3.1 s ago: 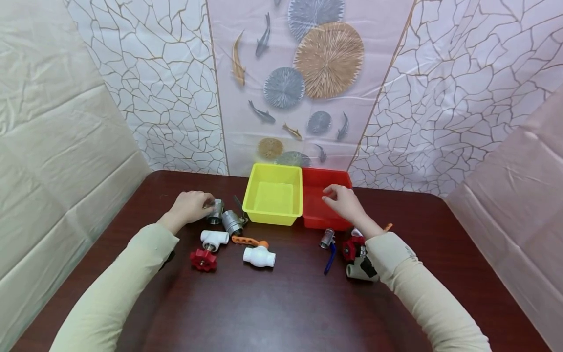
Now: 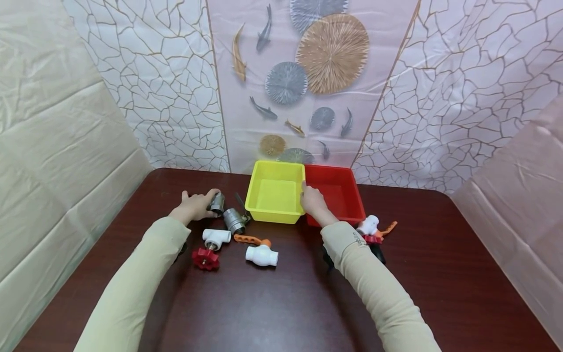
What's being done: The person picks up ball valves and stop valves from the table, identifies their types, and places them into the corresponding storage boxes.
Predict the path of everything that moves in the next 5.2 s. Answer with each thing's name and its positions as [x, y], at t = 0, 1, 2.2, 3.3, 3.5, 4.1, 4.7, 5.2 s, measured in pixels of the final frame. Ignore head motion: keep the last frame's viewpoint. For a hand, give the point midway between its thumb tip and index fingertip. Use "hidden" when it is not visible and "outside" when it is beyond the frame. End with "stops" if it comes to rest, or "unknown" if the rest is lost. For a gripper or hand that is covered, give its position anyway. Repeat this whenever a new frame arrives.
silver metal stop valve with red handwheel: [213, 202] [222, 181] [276, 163] [285, 171] [284, 172] [284, 177] [283, 181] [283, 183]
left hand: [224, 201] [237, 181] [290, 162] [296, 172] [295, 173] [293, 178] [293, 183] [293, 184]
right hand: [307, 187] [308, 186] [307, 186] [308, 189] [309, 194] [308, 199] stops

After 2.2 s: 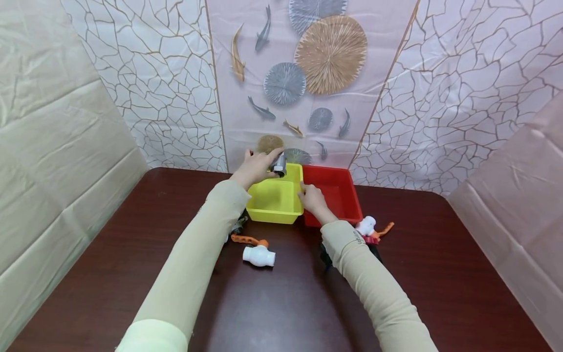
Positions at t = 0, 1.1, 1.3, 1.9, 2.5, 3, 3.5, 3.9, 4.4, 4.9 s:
silver metal stop valve with red handwheel: [274, 163] [283, 171] [282, 173] [282, 177] [281, 181] [281, 183] [283, 183] [277, 184] stops
left hand: [288, 163] [294, 172] [293, 174] [291, 178] [291, 183] [290, 184] [291, 184] [292, 181] [288, 176] [278, 172]
right hand: [305, 186] [305, 190] [307, 195] [305, 199] [303, 201] [302, 200] [302, 200] [307, 197] [335, 197] [344, 201]

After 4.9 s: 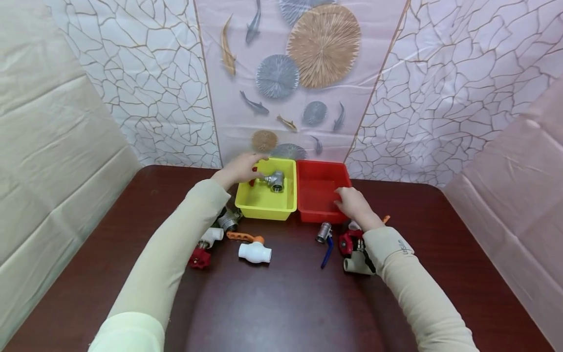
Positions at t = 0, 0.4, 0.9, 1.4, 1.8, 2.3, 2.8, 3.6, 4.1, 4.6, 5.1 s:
left hand: [272, 167] [255, 171] [245, 177] [232, 184] [214, 198] [197, 205] [177, 212] [168, 214] [171, 214] [169, 205] [176, 203]
right hand: [340, 196] [340, 195] [341, 193] [338, 191] [331, 190] [304, 198] [260, 216] [204, 253] [201, 253] stops

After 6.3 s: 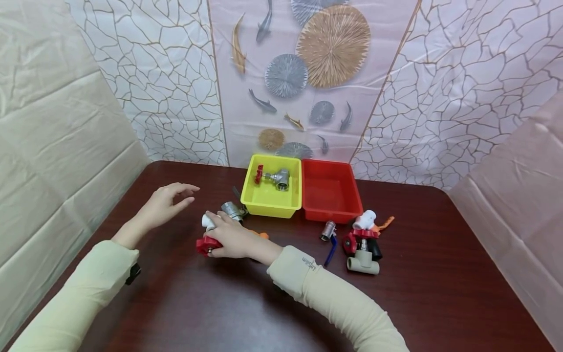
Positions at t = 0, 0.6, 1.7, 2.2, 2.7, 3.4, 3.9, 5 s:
white plastic stop valve with red handwheel: [210, 234] [226, 232] [248, 225] [261, 219] [271, 209] [280, 192] [276, 182] [268, 179]
left hand: [202, 193] [227, 187] [249, 186] [253, 192] stops
right hand: [215, 247] [230, 245] [252, 240] [263, 234] [272, 224] [280, 205] [275, 190] [268, 185]

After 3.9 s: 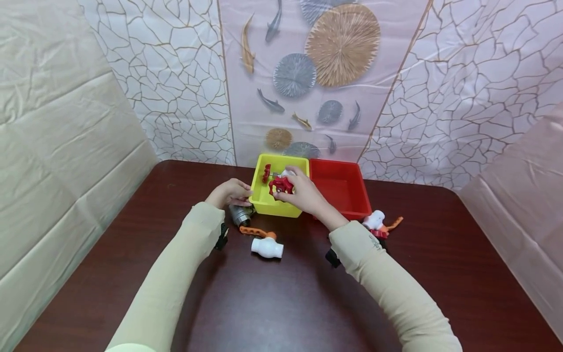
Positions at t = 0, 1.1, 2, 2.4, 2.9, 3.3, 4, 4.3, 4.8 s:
white plastic stop valve with red handwheel: [284, 182] [275, 178] [275, 183] [277, 190] [277, 192] [277, 192] [272, 195] [279, 195] [279, 195]
right hand: [283, 190] [276, 184] [273, 185] [273, 189] [270, 188] [271, 187] [272, 183] [275, 183] [279, 189]

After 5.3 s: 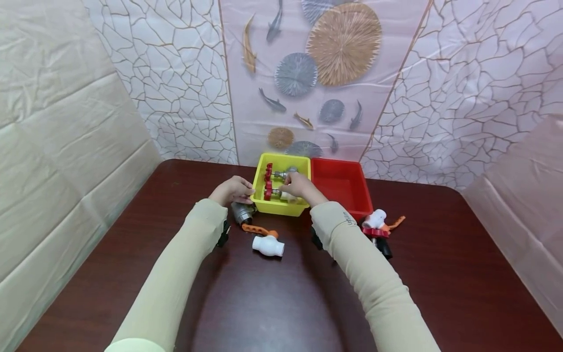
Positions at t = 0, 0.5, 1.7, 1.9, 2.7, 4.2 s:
left hand: [260, 191] [260, 191] [261, 188] [260, 188] [276, 187] [392, 246]
right hand: [289, 188] [292, 188] [335, 185] [346, 188] [381, 199] [433, 203]

